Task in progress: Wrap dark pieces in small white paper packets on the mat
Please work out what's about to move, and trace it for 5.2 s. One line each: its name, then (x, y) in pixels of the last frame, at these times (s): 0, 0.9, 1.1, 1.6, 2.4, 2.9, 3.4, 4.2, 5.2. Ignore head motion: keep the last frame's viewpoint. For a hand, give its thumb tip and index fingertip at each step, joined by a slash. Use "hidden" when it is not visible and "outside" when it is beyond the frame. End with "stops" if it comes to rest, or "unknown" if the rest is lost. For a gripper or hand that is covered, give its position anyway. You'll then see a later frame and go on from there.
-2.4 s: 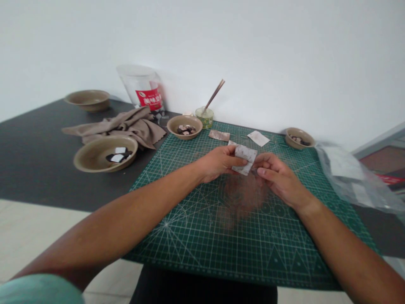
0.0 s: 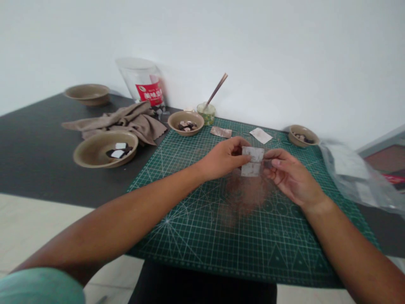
small white creased paper sheet: (252, 161) (251, 181) (250, 182) (250, 184) stops
small dark brown piece: hidden hidden (251, 175) (250, 181) (247, 184) (244, 187) (246, 185) (246, 185) (252, 179)
left hand: (252, 160)/(250, 154) (242, 188)/(245, 173) (243, 189)/(245, 172) (242, 188)/(243, 174) (243, 192)/(242, 178) (242, 194)/(241, 175) stops
right hand: (271, 163)/(268, 157) (262, 168)/(260, 164) (253, 178)/(251, 175) (256, 182)/(248, 177) (252, 190)/(247, 193) (249, 189)/(246, 193) (249, 191)/(246, 195) (252, 189)/(248, 193) (255, 184)/(251, 189)

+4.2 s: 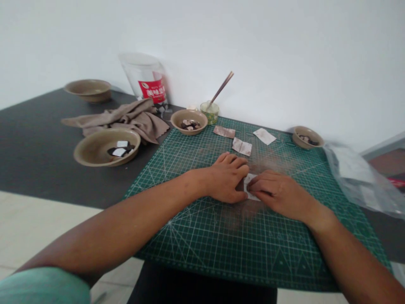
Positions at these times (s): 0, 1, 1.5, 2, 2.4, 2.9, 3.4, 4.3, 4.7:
small dark brown piece: (249, 187) (255, 181) (249, 187) (251, 179) (253, 179) (253, 193) (247, 176) (256, 187) (252, 190)
right hand: (256, 190)/(251, 195) (258, 186)/(254, 190) (255, 189)/(251, 194) (257, 184)/(254, 187) (256, 185)/(255, 190) (256, 193)/(252, 198) (256, 182)/(254, 186) (258, 189)/(257, 192) (256, 190)/(252, 193)

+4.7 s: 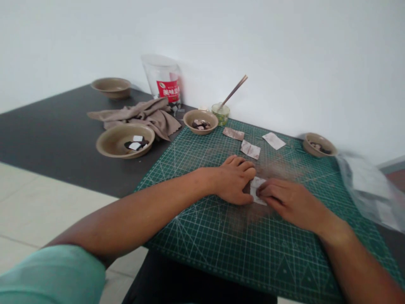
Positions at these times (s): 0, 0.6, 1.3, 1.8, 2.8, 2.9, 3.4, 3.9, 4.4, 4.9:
small dark brown piece: (258, 193) (261, 181) (256, 191) (259, 180) (256, 185) (258, 184) (253, 187) (258, 188) (255, 179) (261, 188)
right hand: (262, 193)/(258, 196) (264, 184)/(261, 186) (260, 194)/(259, 197) (263, 185)/(260, 186) (260, 189)/(258, 191) (259, 187)/(259, 189) (259, 191)/(258, 193) (259, 190)/(259, 192) (261, 185)/(259, 187) (262, 190)/(260, 194)

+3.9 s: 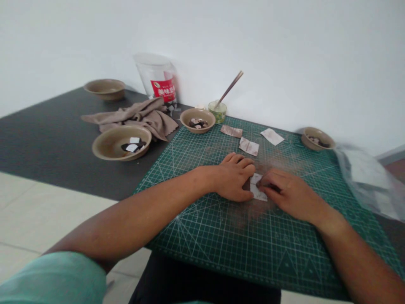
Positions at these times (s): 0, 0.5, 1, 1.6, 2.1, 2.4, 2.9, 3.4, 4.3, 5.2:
small dark brown piece: (258, 185) (255, 176) (261, 184) (260, 176) (257, 187) (260, 186) (253, 180) (263, 181) (257, 192) (261, 175)
right hand: (259, 187)/(259, 189) (261, 181)/(259, 184) (262, 187)/(260, 190) (263, 183)/(261, 185) (262, 188)/(258, 191) (262, 188)/(258, 191) (262, 183)/(258, 185) (264, 186)/(264, 188) (261, 195)/(259, 197) (265, 181)/(264, 184)

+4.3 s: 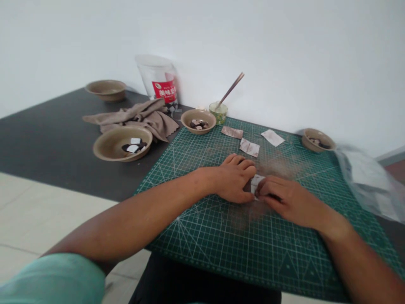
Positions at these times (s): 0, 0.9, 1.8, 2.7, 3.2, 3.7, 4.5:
small dark brown piece: (257, 193) (261, 176) (261, 187) (254, 181) (264, 183) (258, 194) (253, 180)
right hand: (261, 195)/(259, 198) (265, 182)/(264, 185) (263, 191)/(262, 194) (262, 186)/(260, 188) (265, 188)/(265, 190) (262, 194)/(260, 199) (262, 185)/(259, 189)

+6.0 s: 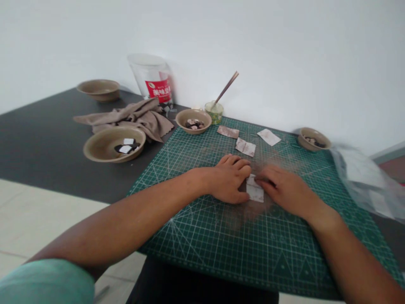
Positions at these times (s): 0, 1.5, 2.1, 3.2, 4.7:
small dark brown piece: (256, 179) (253, 183) (257, 196) (256, 190) (258, 193)
right hand: (263, 184)/(260, 187) (260, 188)/(260, 191) (261, 196)/(259, 201) (260, 194)/(260, 198) (261, 195)/(261, 198)

